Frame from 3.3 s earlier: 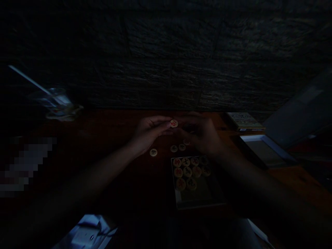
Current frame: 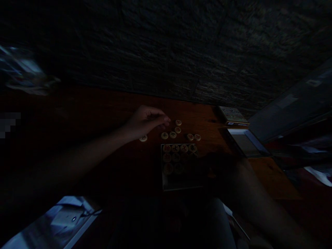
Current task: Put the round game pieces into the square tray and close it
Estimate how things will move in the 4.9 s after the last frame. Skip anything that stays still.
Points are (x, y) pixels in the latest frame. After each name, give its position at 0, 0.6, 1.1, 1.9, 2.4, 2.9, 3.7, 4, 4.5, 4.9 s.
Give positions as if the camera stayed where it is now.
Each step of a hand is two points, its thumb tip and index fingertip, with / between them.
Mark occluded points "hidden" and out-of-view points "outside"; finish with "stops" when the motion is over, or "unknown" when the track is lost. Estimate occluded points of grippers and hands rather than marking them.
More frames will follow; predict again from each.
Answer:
round wooden game piece with red character: (178, 130) (178, 130) (175, 127) (171, 121) (173, 120) stops
left hand: (169, 118)/(170, 123) (150, 105)/(154, 105) (158, 106)/(160, 108) (176, 125)/(175, 121) (176, 127)/(178, 118) (176, 122)/(179, 118) (177, 118)/(177, 112) (177, 123)/(179, 114) (179, 126)/(179, 115) (179, 126)/(181, 114)
right hand: (204, 172)/(192, 173) (183, 123)/(178, 121) (181, 130)/(176, 130) (174, 126)/(170, 118) (172, 120)/(173, 125) (172, 121)/(173, 124) (173, 121)/(171, 118) (174, 121)/(174, 121) (173, 118)/(172, 121) (174, 118)/(172, 122)

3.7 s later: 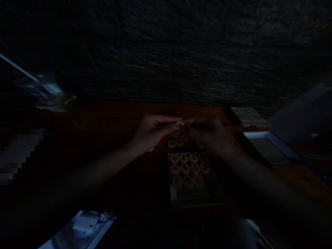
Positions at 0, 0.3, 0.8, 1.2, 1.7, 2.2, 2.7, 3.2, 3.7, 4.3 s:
left hand: (183, 125)/(183, 118) (184, 131)/(185, 120) (186, 134)/(185, 121) (185, 133)/(187, 121) (183, 124)/(181, 111) (186, 127)/(182, 131) (185, 127)/(183, 134) (185, 126)/(183, 135) (185, 128)/(184, 133) (187, 130)/(185, 134)
right hand: (179, 130)/(177, 126) (180, 130)/(179, 129) (178, 127)/(178, 129) (179, 126)/(178, 130) (178, 133)/(176, 121) (179, 136)/(178, 126) (178, 137)/(175, 127) (180, 135)/(176, 123) stops

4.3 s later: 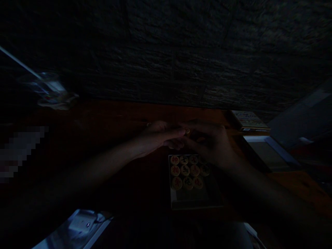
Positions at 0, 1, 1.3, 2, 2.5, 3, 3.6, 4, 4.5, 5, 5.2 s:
round wooden game piece with red character: (183, 132) (182, 130) (182, 131) (182, 131) (182, 131) (182, 131) (181, 125) stops
left hand: (189, 132)/(186, 136) (187, 132)/(184, 137) (189, 131)/(185, 136) (187, 132)/(184, 135) (187, 133)/(185, 135) (186, 134)/(185, 137) (180, 129)/(184, 126) (181, 132)/(183, 127) (183, 137)/(185, 126) (183, 137)/(185, 126) (182, 134)/(185, 125)
right hand: (181, 138)/(176, 125) (181, 138)/(176, 125) (181, 138)/(177, 125) (181, 139)/(175, 129) (182, 139)/(176, 128) (181, 138)/(179, 130) (181, 131)/(178, 126) (182, 128)/(181, 129) (179, 133)/(180, 129) (179, 131)/(179, 135) (179, 136)/(179, 132)

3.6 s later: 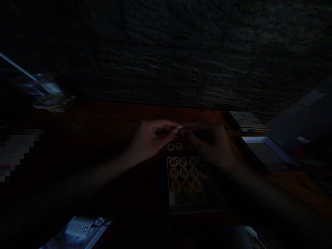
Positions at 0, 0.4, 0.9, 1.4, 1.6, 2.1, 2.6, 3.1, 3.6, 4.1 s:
round wooden game piece with red character: (179, 127) (179, 129) (179, 132) (180, 131) (180, 130) (181, 137) (182, 130) (180, 130) stops
left hand: (179, 131)/(182, 128) (179, 134)/(182, 128) (181, 139)/(184, 127) (182, 139)/(184, 128) (180, 136)/(183, 127) (182, 137)/(184, 134) (183, 136)/(186, 130) (182, 136)/(183, 126) (184, 132)/(180, 127) (183, 137)/(180, 131)
right hand: (179, 133)/(176, 128) (180, 130)/(179, 131) (177, 135)/(178, 131) (177, 134)/(177, 137) (177, 138)/(177, 134) (177, 129)/(181, 140) (178, 130)/(180, 136) (176, 136)/(179, 129) (180, 128)/(177, 133) (178, 132)/(178, 136)

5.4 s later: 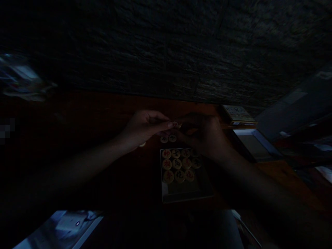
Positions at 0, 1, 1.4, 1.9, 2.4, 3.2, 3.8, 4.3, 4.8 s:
round wooden game piece with black character: (173, 138) (173, 138) (173, 138) (173, 138) (173, 138) (170, 127) (169, 117) stops
left hand: (175, 124)/(173, 124) (175, 125)/(175, 129) (174, 124)/(174, 128) (156, 97)/(159, 100) (108, 29)/(120, 44) (171, 117)/(171, 120) (171, 119)/(173, 115) (169, 117)/(170, 115) (171, 127)/(175, 118)
right hand: (174, 132)/(171, 127) (202, 185)/(185, 179) (206, 181)/(182, 175) (206, 143)/(201, 143) (193, 95)/(189, 101) (175, 129)/(170, 127) (170, 118)/(171, 116) (167, 116)/(167, 119) (165, 120)/(170, 124)

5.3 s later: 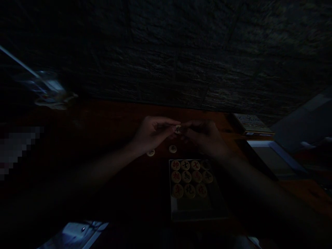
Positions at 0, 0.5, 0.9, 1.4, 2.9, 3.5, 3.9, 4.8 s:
left hand: (180, 128)/(182, 126) (182, 140)/(185, 130) (181, 132)/(183, 124) (182, 139)/(185, 131) (184, 135)/(185, 125) (184, 133)/(183, 121) (185, 129)/(184, 123) (185, 131)/(184, 119)
right hand: (177, 128)/(176, 130) (173, 131)/(180, 136) (176, 131)/(177, 131) (175, 129)/(180, 135) (177, 127)/(179, 132) (178, 128)/(178, 127) (177, 126)/(179, 131) (180, 128)/(179, 124)

